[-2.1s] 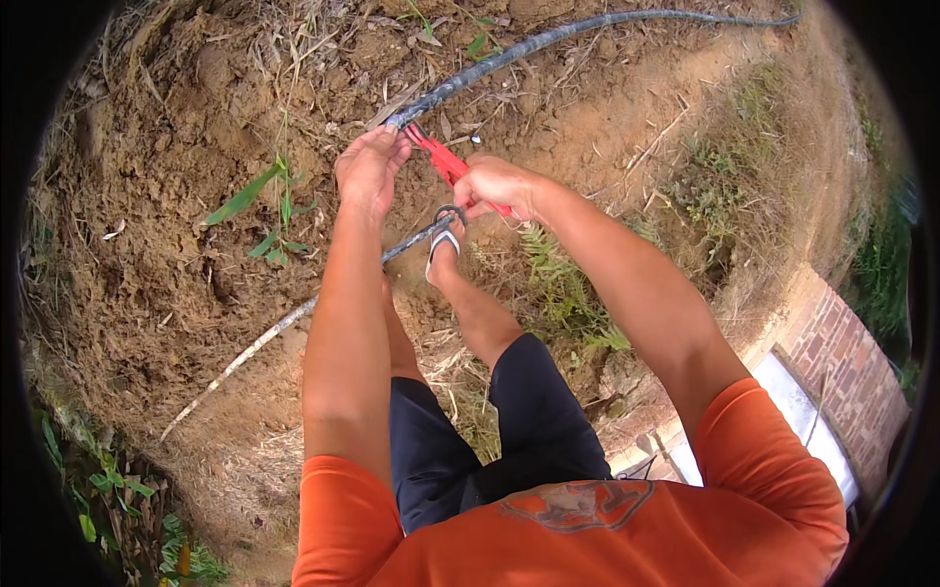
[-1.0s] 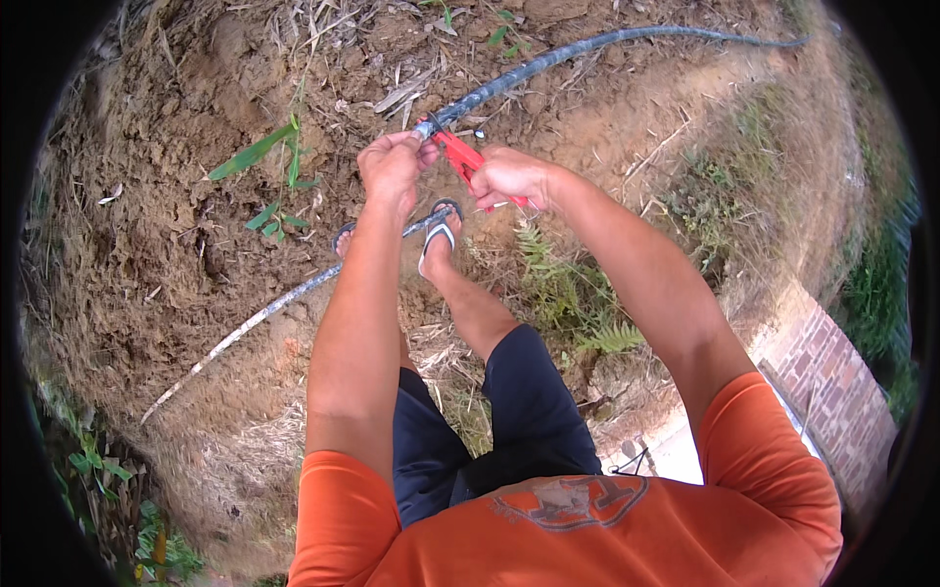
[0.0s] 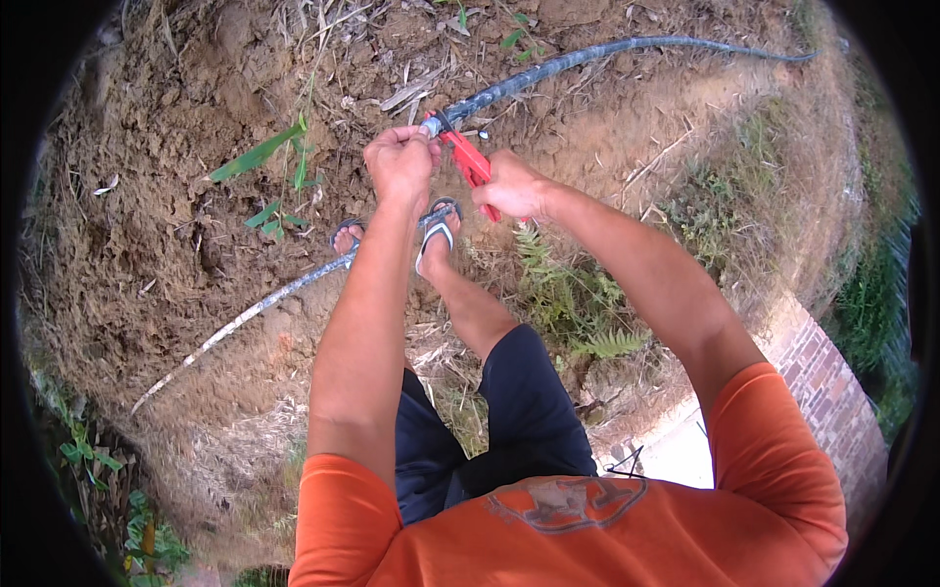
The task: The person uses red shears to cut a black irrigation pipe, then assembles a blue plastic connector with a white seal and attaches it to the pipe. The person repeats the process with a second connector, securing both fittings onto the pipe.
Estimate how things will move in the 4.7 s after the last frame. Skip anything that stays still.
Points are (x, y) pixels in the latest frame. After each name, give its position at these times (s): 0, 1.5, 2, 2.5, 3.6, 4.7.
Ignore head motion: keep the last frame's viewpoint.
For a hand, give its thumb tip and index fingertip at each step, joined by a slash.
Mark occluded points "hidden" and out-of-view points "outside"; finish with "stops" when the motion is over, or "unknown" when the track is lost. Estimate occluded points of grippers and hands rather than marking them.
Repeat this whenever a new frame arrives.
red pipe shears: (470, 163) (462, 159) (464, 165) (471, 223) (580, 357) (602, 423)
black irrigation pipe: (576, 59) (581, 60) (575, 63) (656, 58) stops
short pipe end piece: (430, 128) (426, 131) (424, 136) (362, 167) (485, 203) (614, 127)
left hand: (425, 128)/(427, 131) (424, 128)/(427, 130) (426, 133)/(427, 136) (361, 169)/(361, 165) (505, 244)/(506, 218) (443, 270)/(449, 236)
right hand: (474, 200)/(486, 203) (446, 187)/(464, 195) (443, 201)/(481, 203) (482, 252)/(498, 253) (571, 385)/(577, 365) (597, 417)/(599, 433)

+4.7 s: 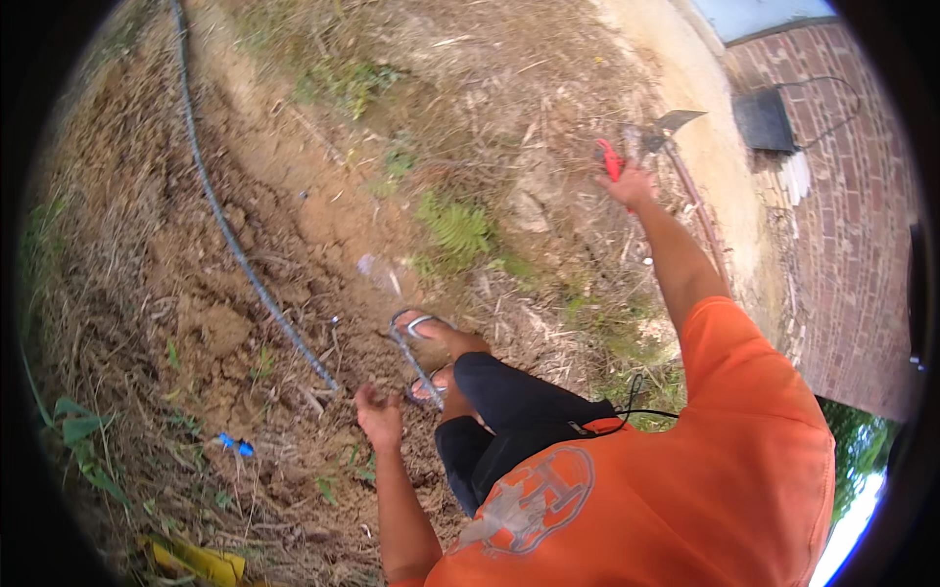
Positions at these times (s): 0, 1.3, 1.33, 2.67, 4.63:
blue and black connector body: (232, 443) (232, 443) (232, 443) (243, 443) outside
blue connector nut: (247, 449) (247, 449) (247, 449) (237, 433) outside
left hand: (391, 393)/(373, 387) (377, 467)/(379, 464) (362, 472)/(361, 471) (261, 439)/(254, 449) outside
right hand: (596, 177)/(629, 162) (429, 357)/(423, 340) (431, 358)/(424, 342) (412, 312)/(400, 306) outside

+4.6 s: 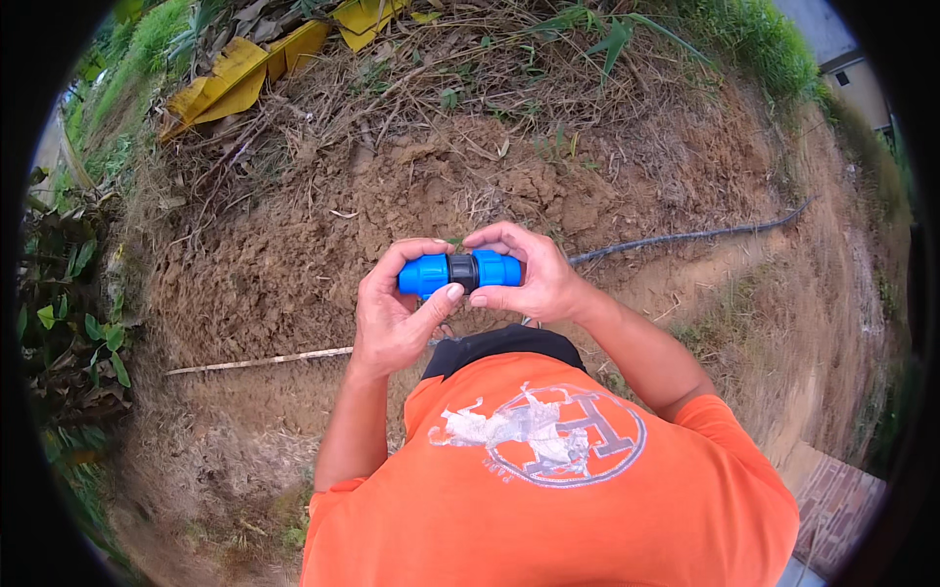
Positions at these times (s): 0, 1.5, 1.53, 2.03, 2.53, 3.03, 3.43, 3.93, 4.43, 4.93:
blue and black connector body: (441, 273) (462, 250) (462, 249) (476, 265) (491, 270) (499, 274) (493, 268) (463, 274) stops
blue connector nut: (498, 269) (520, 258) (520, 259) (534, 263) (546, 268) (553, 272) (548, 262) (515, 255) stops
left hand: (460, 289)/(439, 245) (476, 254)/(442, 209) (472, 249)/(438, 209) (469, 230)/(463, 226) (488, 244)/(475, 232) (505, 256)/(483, 242) (500, 267)/(482, 247) (478, 296)/(451, 238) (489, 288)/(446, 240) (488, 278)/(453, 239)
right hand: (474, 303)/(471, 248) (510, 284)/(501, 232) (507, 286)/(501, 234) (517, 296)/(519, 236) (530, 298)/(534, 243) (541, 297)/(541, 247) (542, 287)/(536, 238) (514, 273)/(498, 232) (501, 270)/(492, 236) (505, 266)/(496, 238)

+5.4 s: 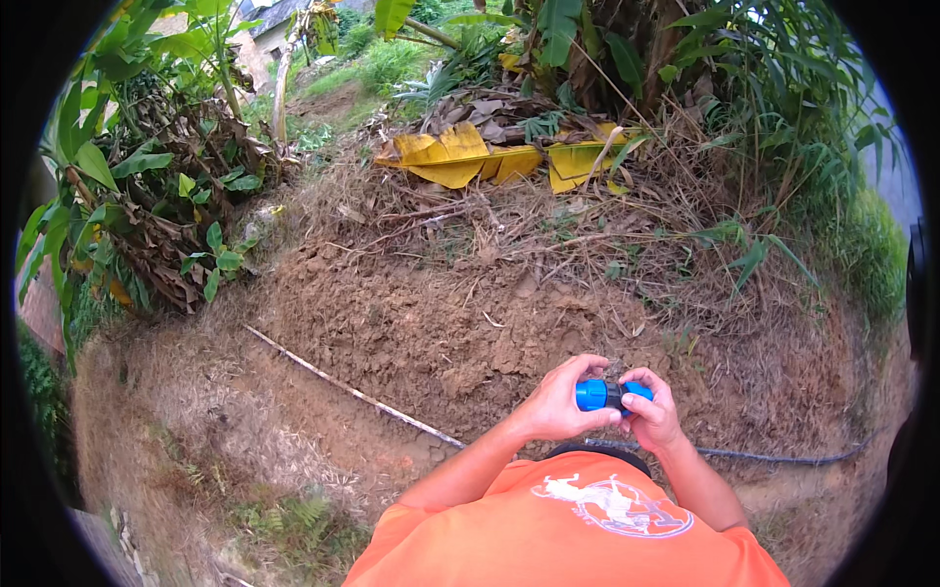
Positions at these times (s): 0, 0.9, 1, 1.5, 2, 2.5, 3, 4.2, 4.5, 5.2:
blue and black connector body: (601, 395) (603, 399) (604, 400) (604, 406) (604, 409) (605, 407) (608, 413) (602, 410) (601, 421) (597, 420)
blue connector nut: (637, 396) (641, 402) (641, 402) (639, 405) (641, 409) (644, 409) (643, 412) (655, 415) stops
left hand: (614, 411)/(603, 370) (609, 413)/(601, 380) (611, 411)/(603, 374) (611, 420)/(610, 379) (608, 427)/(610, 380) (612, 420)/(610, 389) (611, 434)/(613, 391) (609, 402)/(613, 370) (608, 400)/(626, 390) (613, 407)/(621, 380)
right hand: (626, 398)/(624, 381) (630, 402)/(628, 385) (630, 402)/(628, 385) (627, 406)/(627, 389) (628, 409)/(628, 393) (630, 411)/(630, 395) (632, 412)/(630, 397) (678, 403)/(654, 394) (684, 403)/(654, 398) (686, 398)/(659, 389)

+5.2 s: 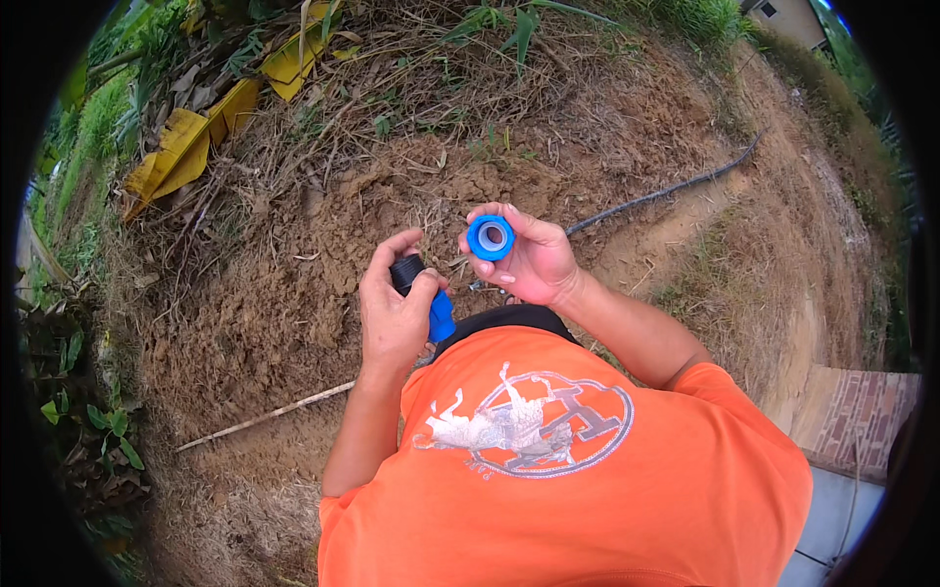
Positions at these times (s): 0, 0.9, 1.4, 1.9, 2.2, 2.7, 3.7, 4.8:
blue and black connector body: (425, 296) (460, 313) (453, 331) (458, 320) (456, 316) (451, 312) (441, 296) (453, 301)
blue connector nut: (491, 238) (470, 244) (466, 264) (479, 257) (484, 253) (494, 252) (511, 279) (515, 274)
white seal ring: (492, 236) hidden hidden hidden (458, 262) (458, 259) (466, 269) (479, 283)
left hand: (430, 272)/(419, 235) (481, 264)/(488, 257) (440, 281)/(469, 274) (483, 280)/(491, 276) (490, 282)/(487, 272) (475, 278)/(475, 266) (484, 289)/(480, 271) (488, 305)/(480, 292)
right hand: (511, 204)/(471, 214) (485, 242)/(461, 210) (475, 280)/(472, 242) (493, 272)/(479, 233) (498, 268)/(483, 231) (513, 261)/(497, 223) (484, 280)/(465, 260) (487, 302)/(478, 273)

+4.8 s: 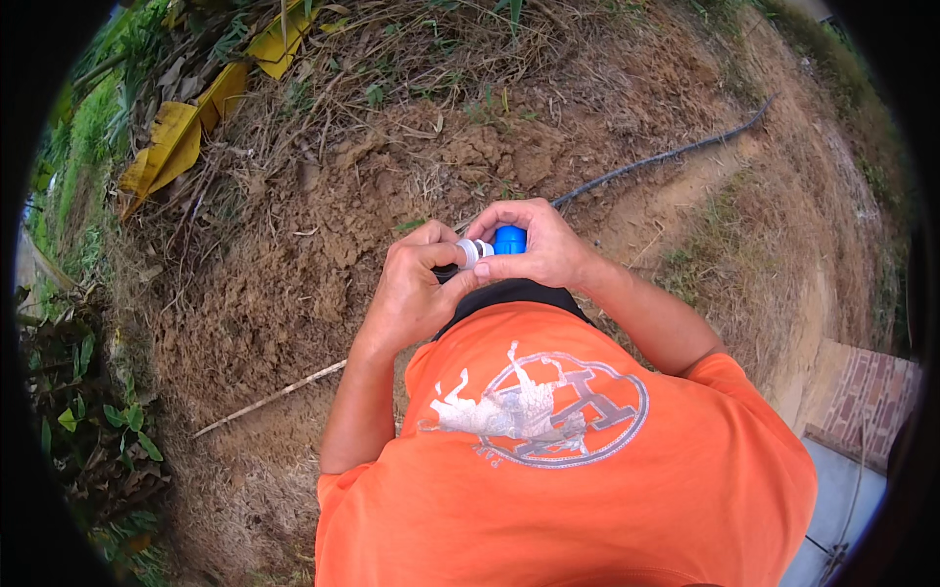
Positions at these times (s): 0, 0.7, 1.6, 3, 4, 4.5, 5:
blue and black connector body: (445, 273) (434, 276) (433, 278) (438, 261) (444, 263) (451, 289) (463, 289)
white seal ring: (472, 252) (470, 255) (470, 261) (473, 243) (480, 230) (476, 240) (481, 249)
left hand: (482, 276)/(473, 262) (474, 278)/(467, 266) (471, 276)/(467, 269) (466, 242)/(467, 226) (476, 251)/(472, 211) (477, 251)/(463, 228) (478, 252)/(471, 235)
right hand: (480, 273)/(471, 242) (475, 264)/(470, 248) (479, 272)/(475, 256) (481, 259)/(480, 245) (487, 243)/(490, 235) (482, 253)/(484, 247) (485, 266)/(484, 245)

